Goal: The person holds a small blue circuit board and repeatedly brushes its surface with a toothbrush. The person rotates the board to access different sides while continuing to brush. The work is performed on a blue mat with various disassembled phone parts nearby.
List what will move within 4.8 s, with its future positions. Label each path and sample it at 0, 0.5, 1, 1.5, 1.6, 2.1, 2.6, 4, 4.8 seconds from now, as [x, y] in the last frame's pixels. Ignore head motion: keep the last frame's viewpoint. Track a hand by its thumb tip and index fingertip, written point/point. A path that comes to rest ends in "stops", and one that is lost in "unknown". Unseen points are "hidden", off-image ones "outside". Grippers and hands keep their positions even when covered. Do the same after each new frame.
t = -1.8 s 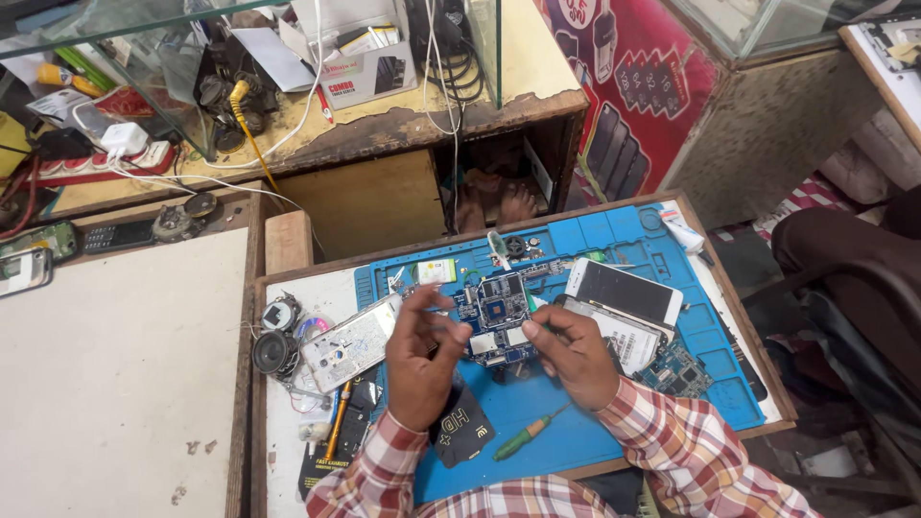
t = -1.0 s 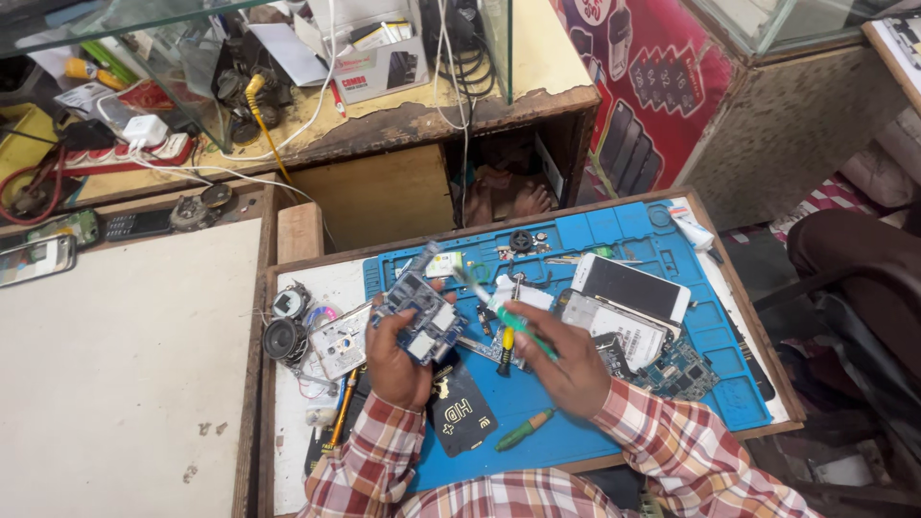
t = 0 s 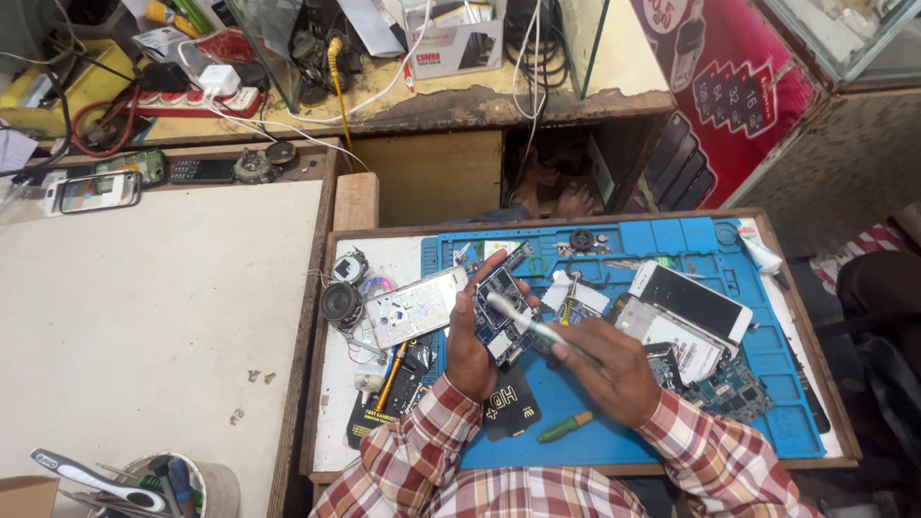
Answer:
small blue circuit board: [498, 308] [496, 304] [496, 310] [494, 303] [492, 304] [493, 313] [507, 327] [493, 313] [500, 318]
white and green toothbrush: [540, 329] [523, 346] [538, 324] [527, 341] [521, 349] [533, 328] [536, 332] [575, 289] [569, 295]
left hand: [453, 293]/[498, 255] [440, 295]/[498, 255] [439, 297]/[497, 255] [437, 289]/[496, 253] [437, 288]/[495, 251] [439, 294]/[490, 253] [464, 314]/[514, 264] [436, 292]/[502, 276] [441, 296]/[518, 292]
right hand: [563, 350]/[551, 323] [550, 374]/[533, 340] [562, 352]/[547, 321] [553, 367]/[536, 334] [548, 375]/[530, 341] [558, 358]/[542, 323] [560, 365]/[549, 329] [592, 320]/[583, 286] [585, 327]/[580, 292]

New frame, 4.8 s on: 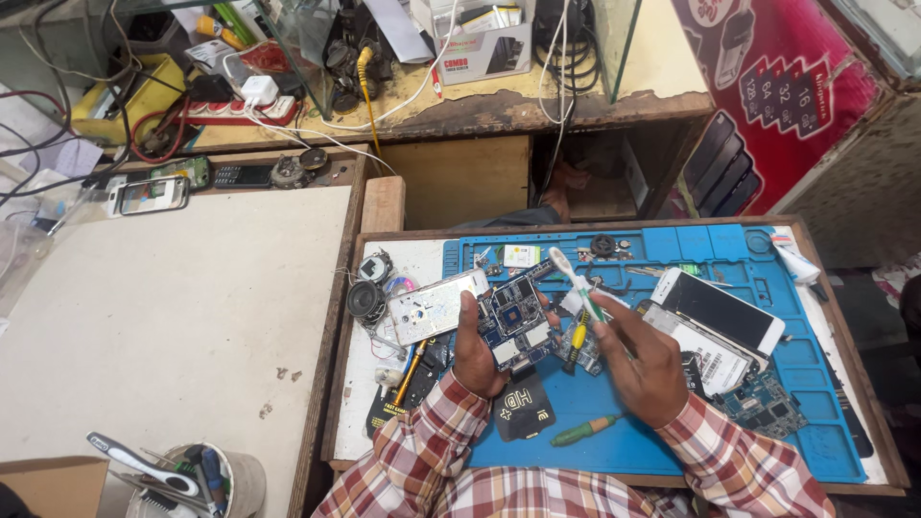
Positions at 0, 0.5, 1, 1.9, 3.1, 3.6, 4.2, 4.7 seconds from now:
small blue circuit board: [515, 317] [511, 317] [513, 317] [514, 316] [514, 318] [490, 297] [487, 302] [518, 318]
white and green toothbrush: [584, 295] [559, 315] [548, 329] [539, 340] [549, 328] [535, 342] [531, 358] [558, 318]
left hand: [458, 293]/[534, 291] [459, 292]/[527, 285] [459, 298]/[525, 284] [457, 302]/[524, 284] [464, 306]/[523, 268] [449, 316]/[469, 245] [446, 316]/[478, 247] [495, 348]/[522, 260]
right hand: [600, 327]/[596, 292] [584, 349]/[575, 313] [576, 361]/[563, 328] [567, 371]/[553, 339] [571, 355]/[557, 324] [562, 370]/[546, 339] [558, 383]/[540, 355] [580, 345]/[568, 313]

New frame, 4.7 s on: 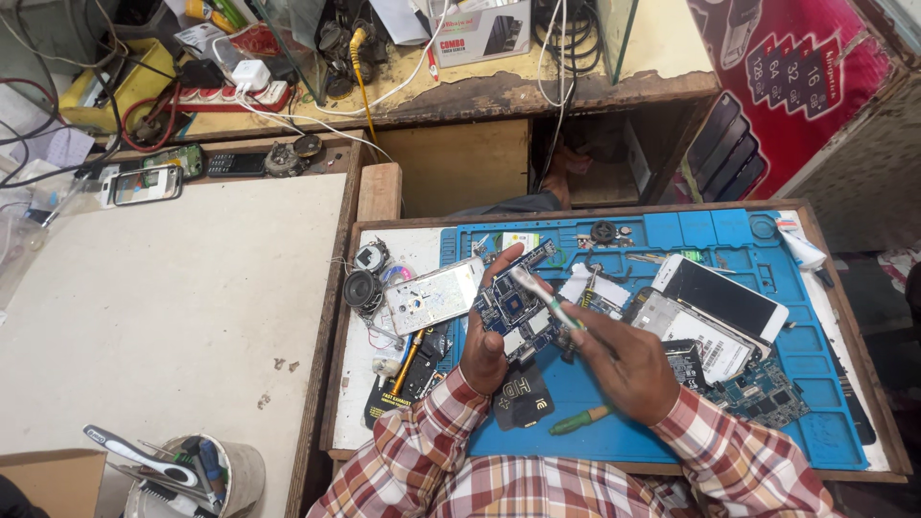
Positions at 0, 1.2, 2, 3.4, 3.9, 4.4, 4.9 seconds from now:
white and green toothbrush: [557, 308] [551, 312] [597, 270] [565, 298] [579, 286] [590, 276] [587, 277]
left hand: [490, 341]/[519, 249] [496, 315]/[513, 255] [459, 295]/[498, 249] [470, 284]/[517, 250] [478, 278]/[526, 253] [489, 279]/[528, 252] [483, 276]/[519, 250]
right hand: [580, 336]/[567, 303] [576, 343]/[564, 309] [609, 308]/[607, 273] [589, 331]/[577, 297] [597, 322]/[593, 285] [603, 314]/[601, 278] [603, 316]/[599, 279]

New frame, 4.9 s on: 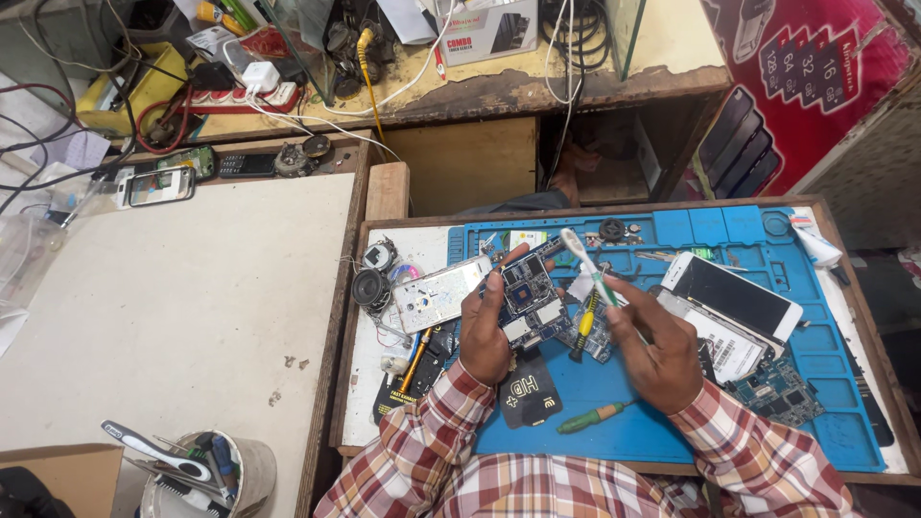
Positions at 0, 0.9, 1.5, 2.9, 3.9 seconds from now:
small blue circuit board: [528, 298] [494, 283] [492, 287] [537, 298] [523, 296]
white and green toothbrush: [596, 275] [566, 307] [543, 332] [553, 324] [569, 299]
left hand: [491, 273]/[528, 247] [443, 264]/[477, 230] [428, 272]/[490, 233] [489, 282]/[550, 253] [466, 273]/[525, 244]
right hand: [612, 314]/[609, 276] [591, 338]/[578, 306] [574, 366]/[554, 329] [578, 360]/[564, 318] [594, 336]/[581, 295]

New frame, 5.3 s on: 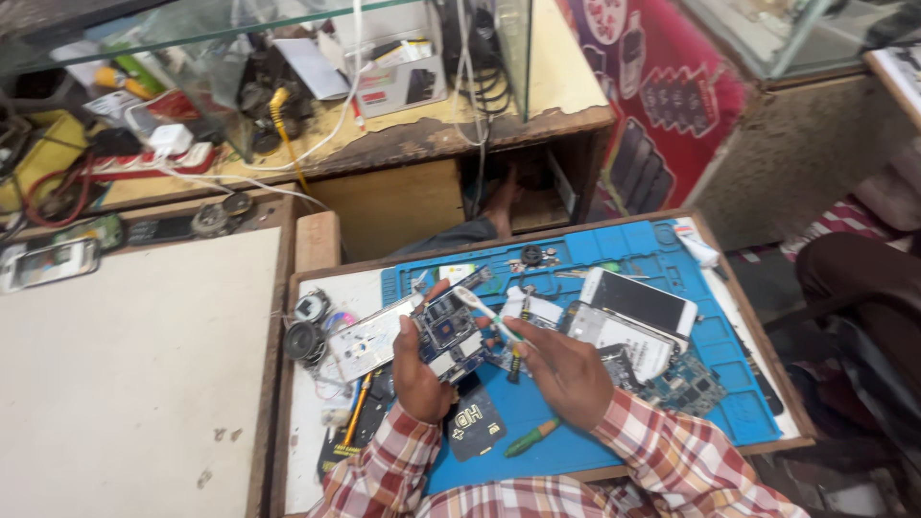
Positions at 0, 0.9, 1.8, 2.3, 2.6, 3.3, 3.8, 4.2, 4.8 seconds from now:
small blue circuit board: [449, 332] [441, 336] [418, 330] [432, 330] [456, 341] stops
white and green toothbrush: [499, 324] [507, 307] [483, 345] [475, 367] [483, 351] [490, 340] [489, 339] [477, 363] [481, 355]
left hand: [399, 315]/[449, 282] [383, 325]/[451, 301] [360, 321]/[425, 296] [380, 315]/[446, 299] [406, 313]/[465, 292] [413, 311]/[466, 284] [409, 314]/[461, 286] [408, 318]/[461, 288] [405, 321]/[453, 282]
right hand: [522, 348]/[508, 315] [529, 343]/[521, 307] [511, 371]/[494, 337] [504, 392]/[482, 356] [508, 379]/[490, 344] [518, 367]/[499, 333] [514, 367]/[499, 334] [506, 390]/[487, 354] [511, 386]/[490, 350]

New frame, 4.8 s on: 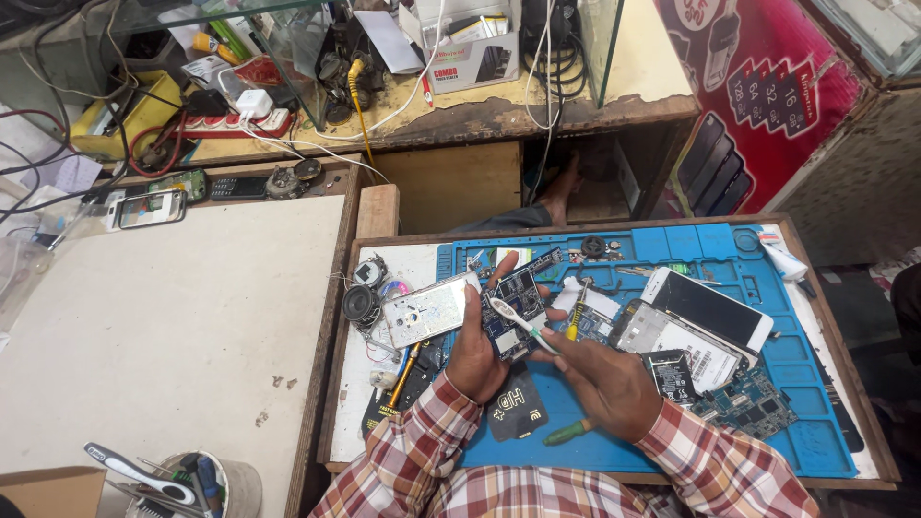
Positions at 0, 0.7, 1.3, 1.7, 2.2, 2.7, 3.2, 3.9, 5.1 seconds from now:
small blue circuit board: [515, 309] [524, 315] [484, 297] [513, 316] [508, 314] [503, 311] [510, 314] [510, 315] [501, 307]
white and green toothbrush: [535, 332] [540, 334] [525, 358] [535, 341] [541, 327] [547, 323] [534, 334] [547, 320] [521, 347]
left hand: [463, 290]/[514, 257] [477, 296]/[535, 269] [426, 283]/[475, 245] [461, 291]/[523, 266] [453, 289]/[510, 260] [446, 286]/[503, 257] [462, 288]/[518, 262] [455, 292]/[510, 264] [448, 288]/[501, 255]
right hand: [563, 367]/[546, 328] [565, 365]/[548, 329] [551, 383]/[534, 350] [562, 372]/[548, 335] [568, 357]/[555, 322] [570, 355]/[557, 318] [560, 369]/[546, 326] [573, 348]/[561, 317] [552, 378]/[535, 342]

